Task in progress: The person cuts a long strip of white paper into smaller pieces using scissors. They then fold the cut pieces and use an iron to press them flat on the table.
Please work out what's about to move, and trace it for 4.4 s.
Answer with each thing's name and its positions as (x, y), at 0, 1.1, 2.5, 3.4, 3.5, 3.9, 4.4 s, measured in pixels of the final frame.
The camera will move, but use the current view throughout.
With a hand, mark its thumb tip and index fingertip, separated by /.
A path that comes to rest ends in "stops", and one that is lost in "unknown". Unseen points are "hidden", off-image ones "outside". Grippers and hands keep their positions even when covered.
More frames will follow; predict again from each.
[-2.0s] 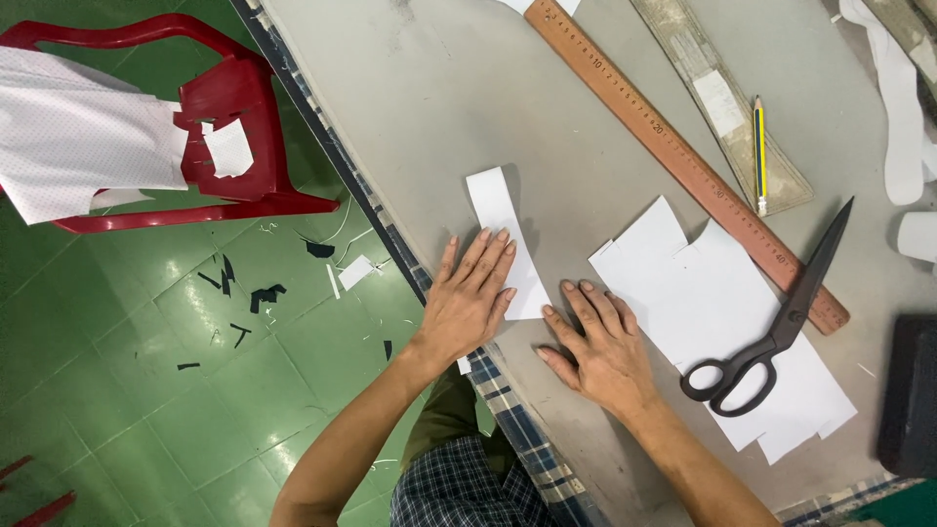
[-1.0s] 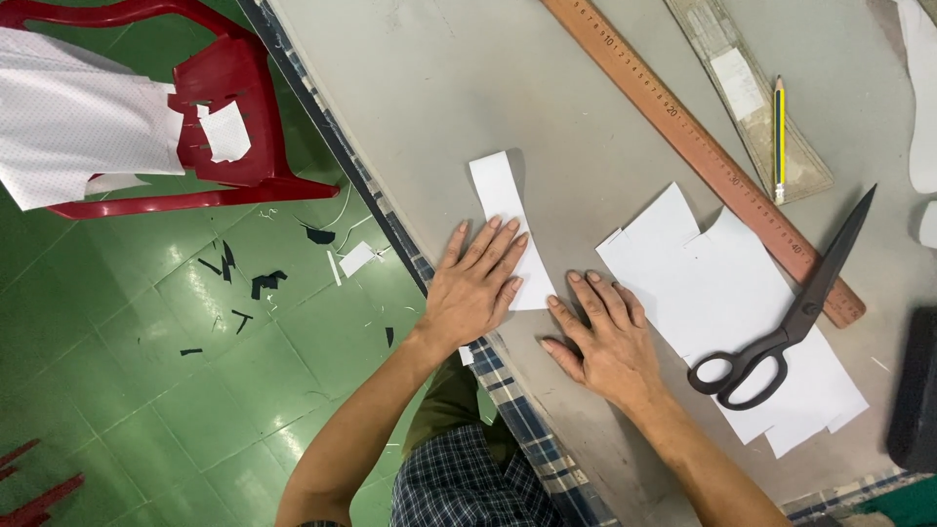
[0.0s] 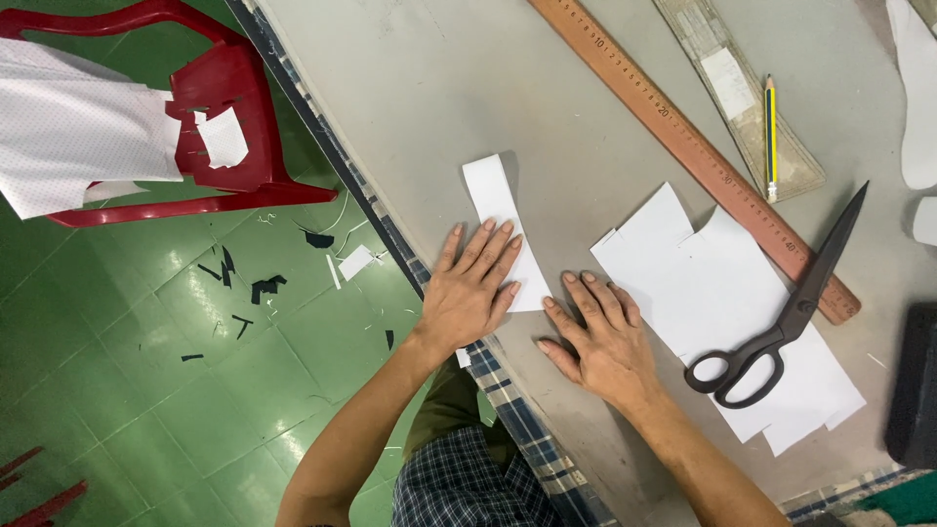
large black scissors: (791, 321) (786, 324) (617, 425) (580, 377) stops
right hand: (541, 343)/(542, 301) (703, 372)/(754, 336) (640, 492)/(632, 461) (591, 445)/(587, 443) (588, 442)/(582, 439) (590, 446)/(583, 446) (589, 446)/(586, 438)

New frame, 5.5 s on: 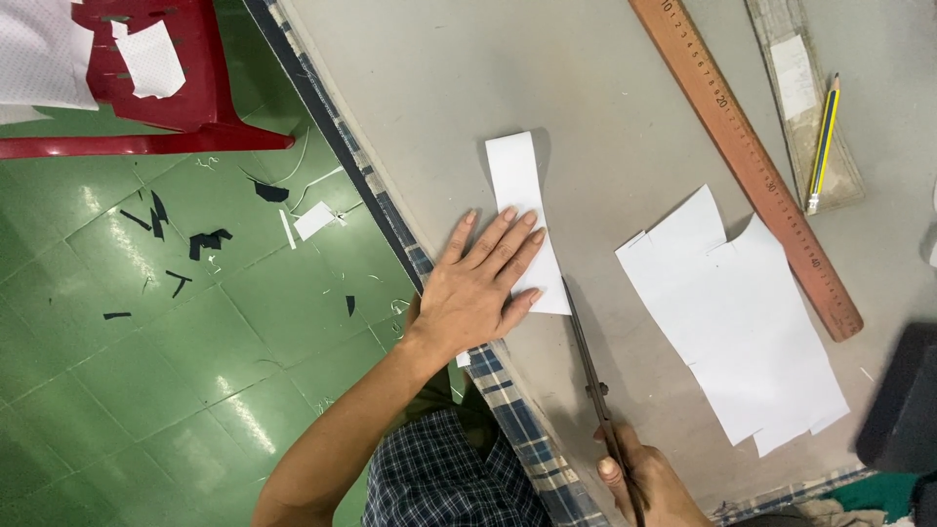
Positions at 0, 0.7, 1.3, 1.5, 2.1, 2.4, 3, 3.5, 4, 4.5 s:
large black scissors: (596, 389) (602, 395) (590, 366) (590, 366) (587, 367) (585, 368) (588, 360) stops
left hand: (542, 291)/(544, 230) (541, 291)/(543, 229) (532, 285)/(541, 229) (532, 284)/(541, 229) (532, 285)/(541, 228) (532, 285)/(541, 228) (530, 281)/(526, 220) stops
right hand: (601, 455)/(590, 439) (613, 461)/(593, 443) (596, 433)/(581, 422) (597, 432)/(584, 421) (592, 430)/(582, 424) (586, 428)/(579, 425) (596, 428)/(584, 419) (587, 425)/(576, 421) (583, 422)/(577, 422) (592, 425)/(581, 413)

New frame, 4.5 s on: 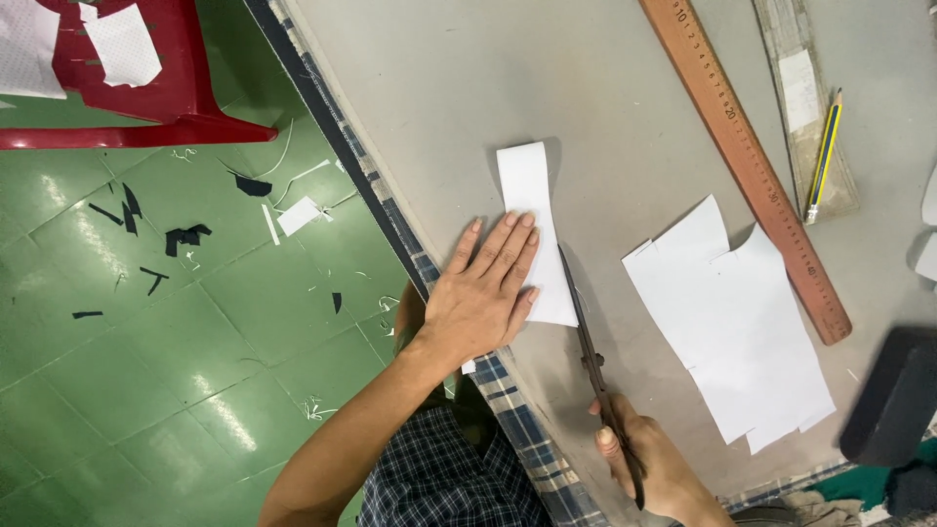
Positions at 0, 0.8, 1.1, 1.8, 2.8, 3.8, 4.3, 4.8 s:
narrow white paper strip: (534, 234) (534, 233) (535, 234) outside stops
large black scissors: (591, 360) (589, 359) (589, 357) (704, 376) (773, 389) (896, 276) (883, 263) (883, 263)
notched white pattern piece: (729, 322) (729, 322) (729, 322) (729, 322) (729, 322) (729, 322) (731, 340) (627, 257)
left hand: (540, 290)/(539, 230) (540, 290)/(539, 229) (540, 291)/(539, 229) (515, 288)/(503, 225) outside (657, 271)/(668, 202) (408, 525)/(375, 474) (602, 148)/(680, 149)
right hand: (600, 431)/(585, 417) (599, 427)/(583, 419) (596, 426)/(583, 416) (653, 426)/(655, 408) (718, 380)/(730, 408) (834, 331)/(883, 303) (705, 321)/(734, 302) (520, 190)/(581, 180)

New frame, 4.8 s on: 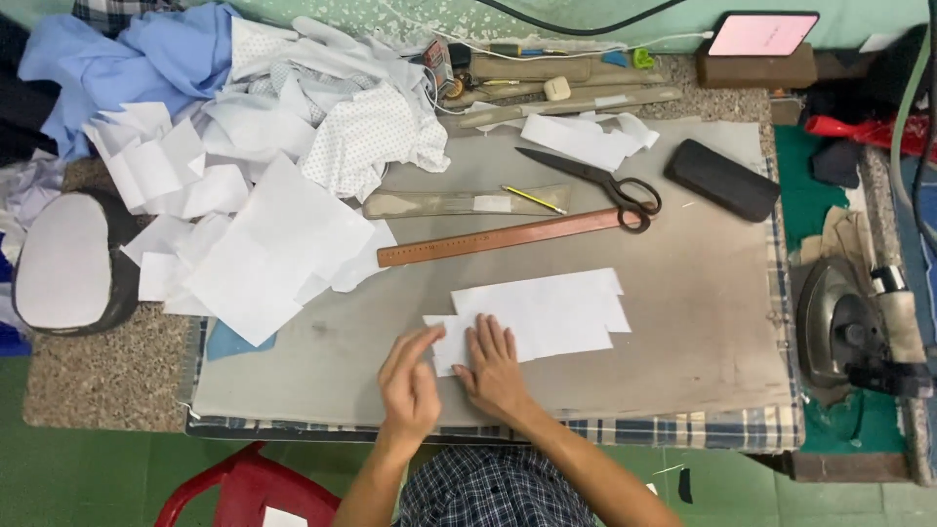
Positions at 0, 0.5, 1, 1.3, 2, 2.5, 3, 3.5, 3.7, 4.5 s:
notched white pattern piece: (530, 318) (502, 326) (496, 328) (482, 332) (180, 204) (200, 203) stops
large white sheet: (283, 249) (283, 249) (283, 249) (297, 242) (142, 189) stops
steam iron: (837, 331) (837, 331) (837, 331) (837, 331) (837, 331) (837, 331) (837, 331) (837, 331) (842, 325) (690, 314)
blue fabric scrap: (234, 341) (234, 341) (234, 341) (234, 341) (234, 341) (210, 339) (234, 334) stops
left hand: (419, 373)/(439, 340) (468, 351)/(458, 314) (323, 318)/(291, 309) (233, 288)/(204, 300) (115, 281)/(120, 286) (274, 311)/(263, 284) (374, 312)/(361, 291) (596, 353)/(585, 317) (518, 344)/(498, 312) (431, 350)/(412, 321)
right hand: (460, 363)/(474, 327) (670, 321)/(705, 311) (484, 338)/(479, 289) (465, 326)/(480, 297) (231, 264)/(279, 233) (287, 293)/(283, 262) (646, 335)/(671, 318) (853, 348)/(912, 326) (854, 364)/(911, 326) (686, 298)/(708, 273)

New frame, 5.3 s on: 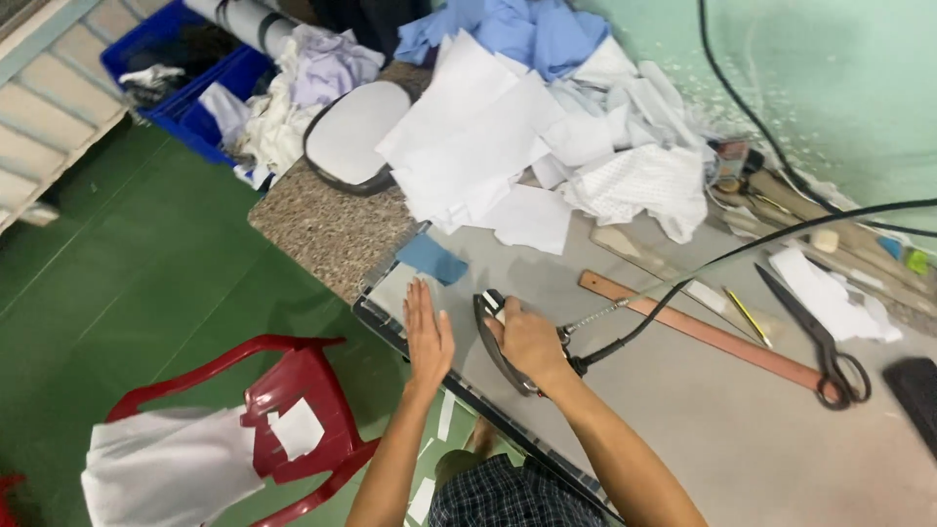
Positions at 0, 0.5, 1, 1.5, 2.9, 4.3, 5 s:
brown wooden ruler: (706, 332) (706, 332) (706, 332) (706, 332) (549, 356) outside outside
steam iron: (509, 344) (744, 486) outside outside stops
left hand: (443, 313)/(426, 284) (586, 352)/(576, 313) (613, 372)/(588, 334) (741, 441)/(730, 396) (337, 424)/(310, 396) (611, 317)/(620, 280) (612, 317)/(617, 282)
right hand: (490, 321)/(509, 314) (748, 457)/(771, 473) outside outside (611, 463)/(596, 430) outside outside

